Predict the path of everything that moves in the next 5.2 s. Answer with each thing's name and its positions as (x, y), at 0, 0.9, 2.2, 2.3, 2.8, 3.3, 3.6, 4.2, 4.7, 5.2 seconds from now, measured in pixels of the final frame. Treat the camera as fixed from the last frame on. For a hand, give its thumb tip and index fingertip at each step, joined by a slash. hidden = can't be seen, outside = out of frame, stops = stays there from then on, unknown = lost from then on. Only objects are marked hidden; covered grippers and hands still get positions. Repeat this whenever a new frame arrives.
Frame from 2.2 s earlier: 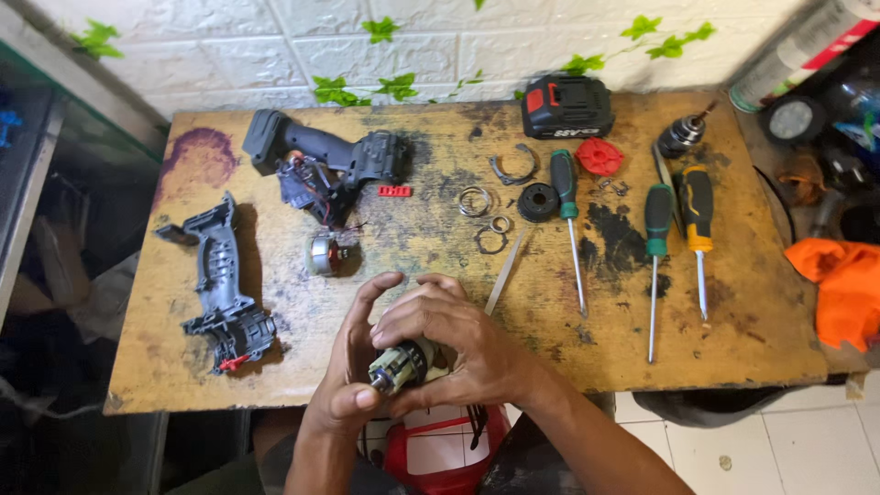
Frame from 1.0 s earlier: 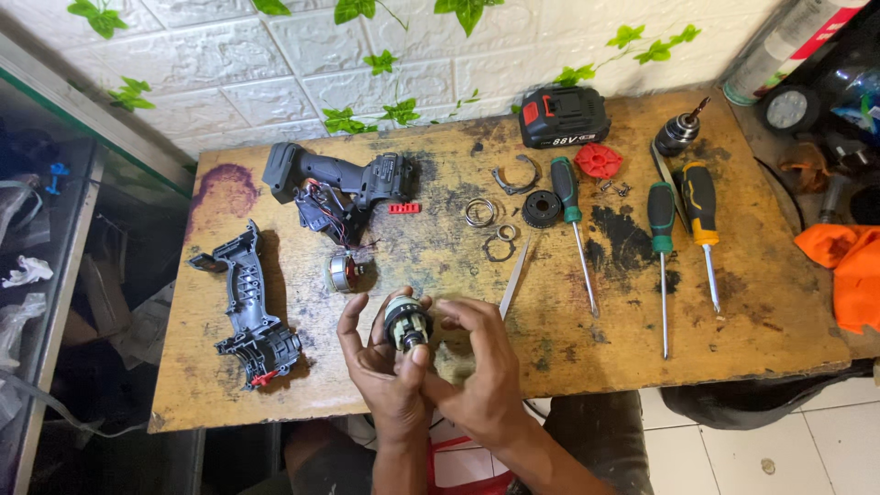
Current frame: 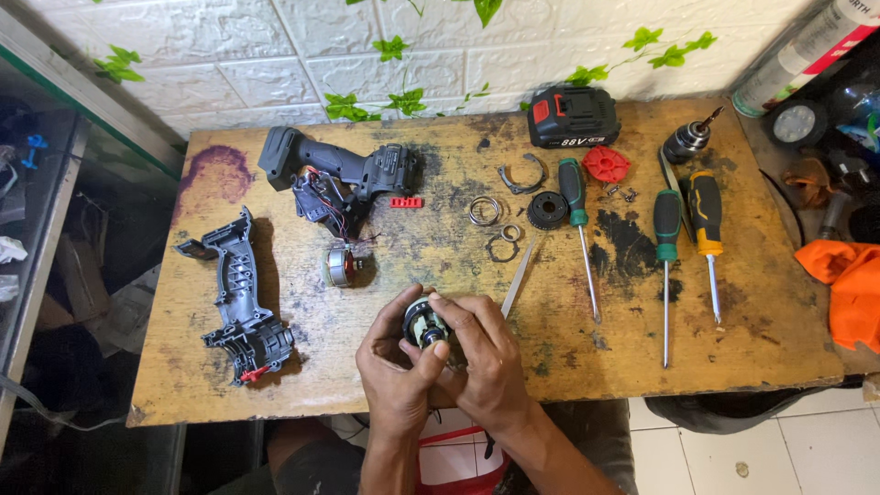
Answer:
drill gearbox with black ring: (426, 323) (425, 329) (415, 322) (413, 324) (416, 325) (405, 318) (405, 313) (420, 320) (422, 312) (438, 301)
left hand: (442, 342)/(417, 290) (444, 355)/(409, 292) (416, 342)/(397, 283) (414, 345)/(395, 285) (417, 340)/(397, 283) (413, 335)/(386, 288) (419, 320)/(397, 276) (414, 297)/(414, 266) (405, 285)/(421, 272) (413, 277)/(448, 274)
right hand: (412, 347)/(433, 293) (399, 352)/(436, 303) (412, 350)/(422, 294) (411, 349)/(417, 300) (410, 357)/(428, 294) (414, 363)/(429, 326) (426, 334)/(409, 317) (421, 309)/(410, 307) (435, 348)/(396, 293) (452, 327)/(436, 261)

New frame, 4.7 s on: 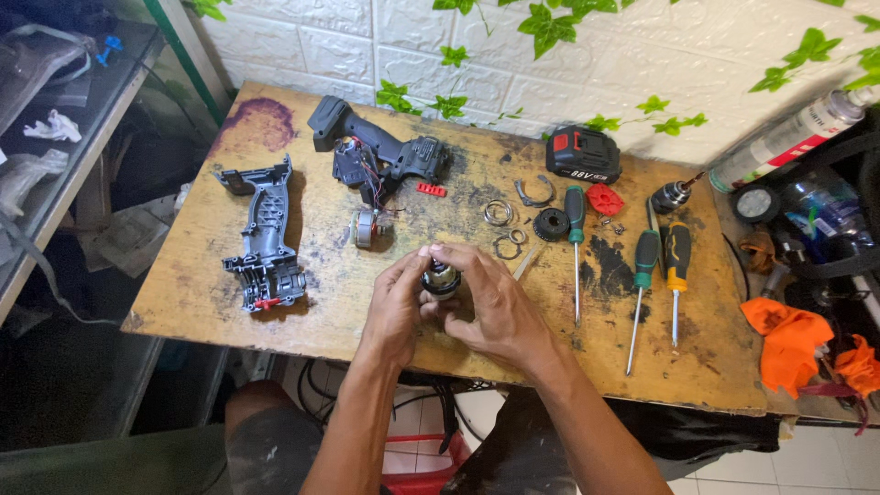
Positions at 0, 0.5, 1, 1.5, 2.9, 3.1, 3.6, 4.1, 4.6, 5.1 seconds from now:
drill gearbox with black ring: (440, 279) (458, 271) (456, 268) (435, 270) stops
metal tweezers: (527, 263) (527, 263) (527, 263) (527, 263) (518, 295) (526, 274) (501, 315) (495, 315) (556, 267) (495, 250)
left hand: (428, 254)/(440, 249) (447, 241)/(468, 253) (410, 241)/(442, 219) (381, 241)/(451, 227) (380, 241)/(457, 243) (385, 241)/(455, 242) (387, 240)/(456, 242) (390, 236)/(458, 238) (385, 237)/(456, 242) (384, 240)/(459, 245)
right hand: (448, 311)/(431, 251) (462, 299)/(467, 234) (437, 302)/(465, 238) (423, 303)/(457, 238) (545, 287)/(528, 276) (543, 269)/(536, 258) (477, 298)/(475, 301) (467, 290)/(464, 294) (528, 263)/(536, 240) (506, 273)/(504, 249)

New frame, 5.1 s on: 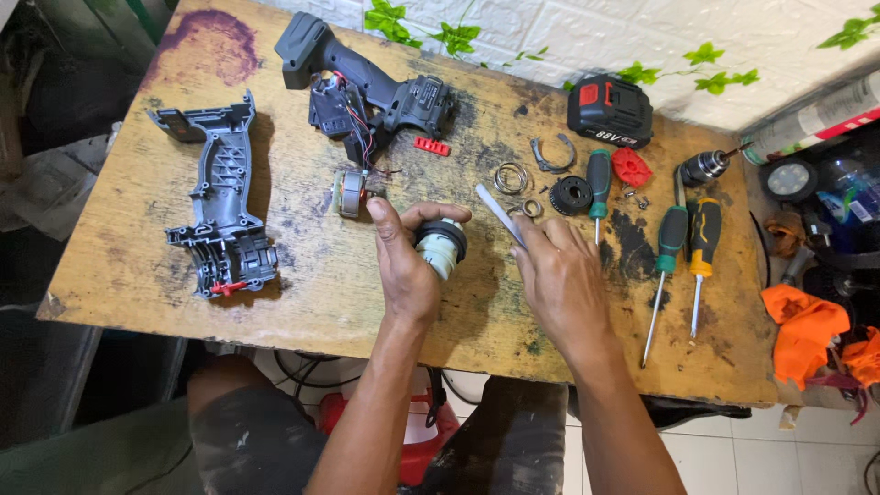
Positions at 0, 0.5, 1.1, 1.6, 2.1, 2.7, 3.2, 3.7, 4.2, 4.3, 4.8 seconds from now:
drill gearbox with black ring: (440, 246) (445, 249) (445, 246) (451, 248) (450, 249) (452, 252) (447, 254) (448, 258) (455, 258) stops
metal tweezers: (503, 219) (482, 215) (482, 215) hidden hidden hidden hidden hidden hidden hidden hidden
left hand: (373, 206)/(465, 214) (381, 210)/(469, 216) (384, 207)/(470, 214) (397, 210)/(475, 205) (392, 214)/(469, 199) (397, 218)/(469, 202) (389, 209)/(472, 201) (387, 207)/(472, 208) (395, 207)/(472, 202) (391, 211)/(465, 199) (402, 218)/(461, 190)
right hand: (516, 248)/(514, 218) (471, 257)/(466, 242) (474, 255)/(464, 229) (471, 266)/(447, 214) (475, 255)/(463, 240) (473, 256)/(462, 247) (468, 251)/(461, 251) (467, 262)/(466, 266) (475, 292)/(461, 224) (472, 299)/(451, 225) (469, 287)/(433, 234)

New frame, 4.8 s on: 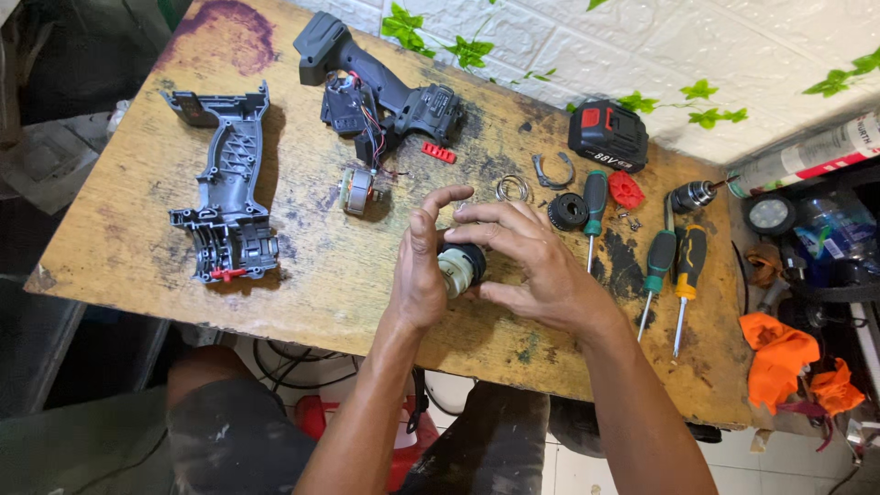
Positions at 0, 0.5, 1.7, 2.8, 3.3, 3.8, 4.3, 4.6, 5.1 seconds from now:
drill gearbox with black ring: (461, 265) (462, 266) (474, 253) (475, 256) (475, 255) (466, 271) (448, 269) (454, 268) (472, 264)
left hand: (414, 218)/(470, 196) (409, 220)/(463, 195) (436, 180)/(468, 198) (436, 181)/(485, 203) (430, 182)/(479, 201) (396, 196)/(480, 203) (373, 205)/(470, 204) (383, 212)/(470, 212) (420, 213)/(485, 218)
right hand: (471, 291)/(441, 236) (459, 296)/(446, 238) (468, 283)/(459, 227) (471, 286)/(466, 223) (473, 288)/(466, 223) (469, 309)/(467, 243) (461, 291)/(462, 243) (459, 307)/(460, 244) (469, 301)/(479, 240)

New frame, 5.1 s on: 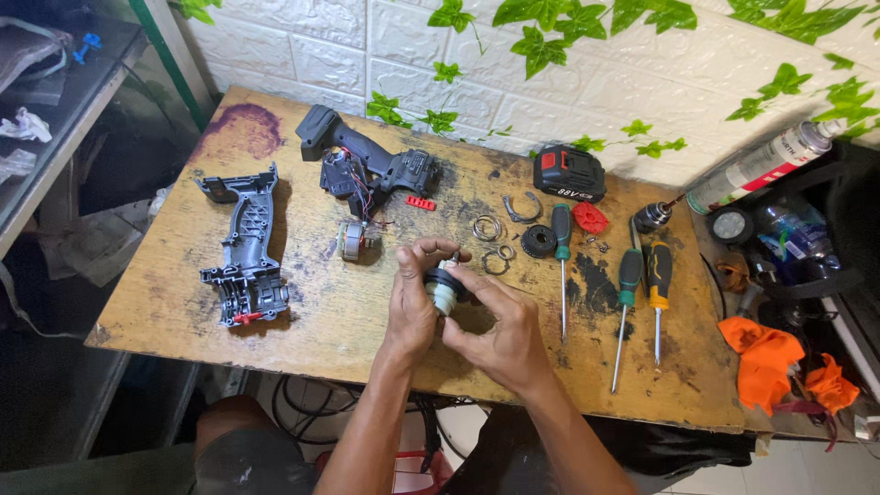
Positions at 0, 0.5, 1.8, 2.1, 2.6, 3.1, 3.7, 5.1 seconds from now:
drill gearbox with black ring: (444, 287) (459, 298) (452, 306) (451, 296) (448, 297) (446, 300) stops
left hand: (397, 249)/(455, 249) (499, 359)/(486, 252) (439, 340)/(469, 296) (431, 338)/(452, 266) (455, 316)/(452, 280) (455, 320)/(450, 271) (464, 313)/(431, 283) (446, 325)/(437, 281)
right hand: (444, 318)/(446, 266) (459, 328)/(461, 279) (453, 337)/(442, 315) (458, 336)/(438, 306) (456, 345)/(452, 317) (465, 364)/(438, 337) (446, 320)/(460, 295) (445, 321)/(440, 274)

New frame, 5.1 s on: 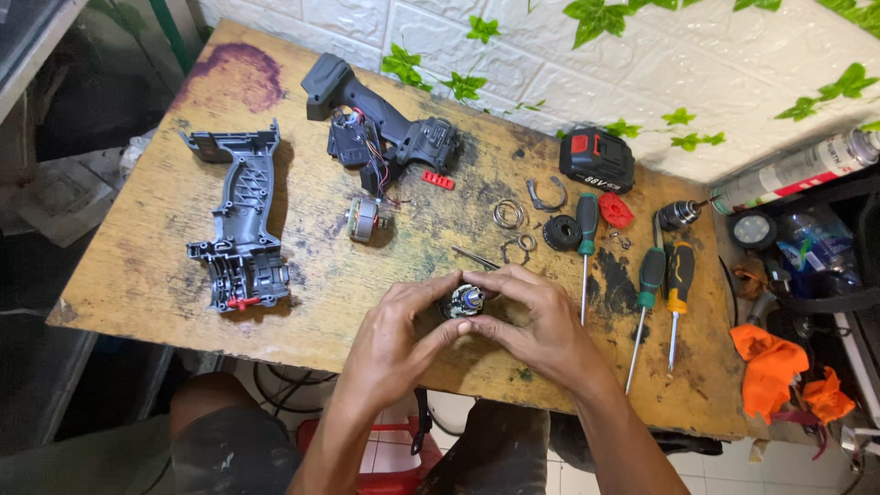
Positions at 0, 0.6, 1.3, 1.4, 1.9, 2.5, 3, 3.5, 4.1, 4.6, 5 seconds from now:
left hand: (470, 328)/(459, 276) (462, 326)/(457, 277) (464, 326)/(457, 277) (463, 325)/(457, 277) (462, 325)/(457, 276) (461, 324)/(456, 275) (463, 321)/(457, 275) (465, 326)/(457, 277) (466, 326)/(459, 278) (470, 305)/(455, 251) (492, 306)/(481, 247)
right hand: (467, 324)/(464, 270) (480, 327)/(471, 279) (473, 306)/(470, 295) (473, 305)/(468, 295) (468, 308)/(472, 296) (470, 304)/(473, 298) (470, 303)/(471, 293) (471, 309)/(468, 296) (471, 309)/(468, 296) (476, 304)/(471, 302) (477, 304)/(475, 299)

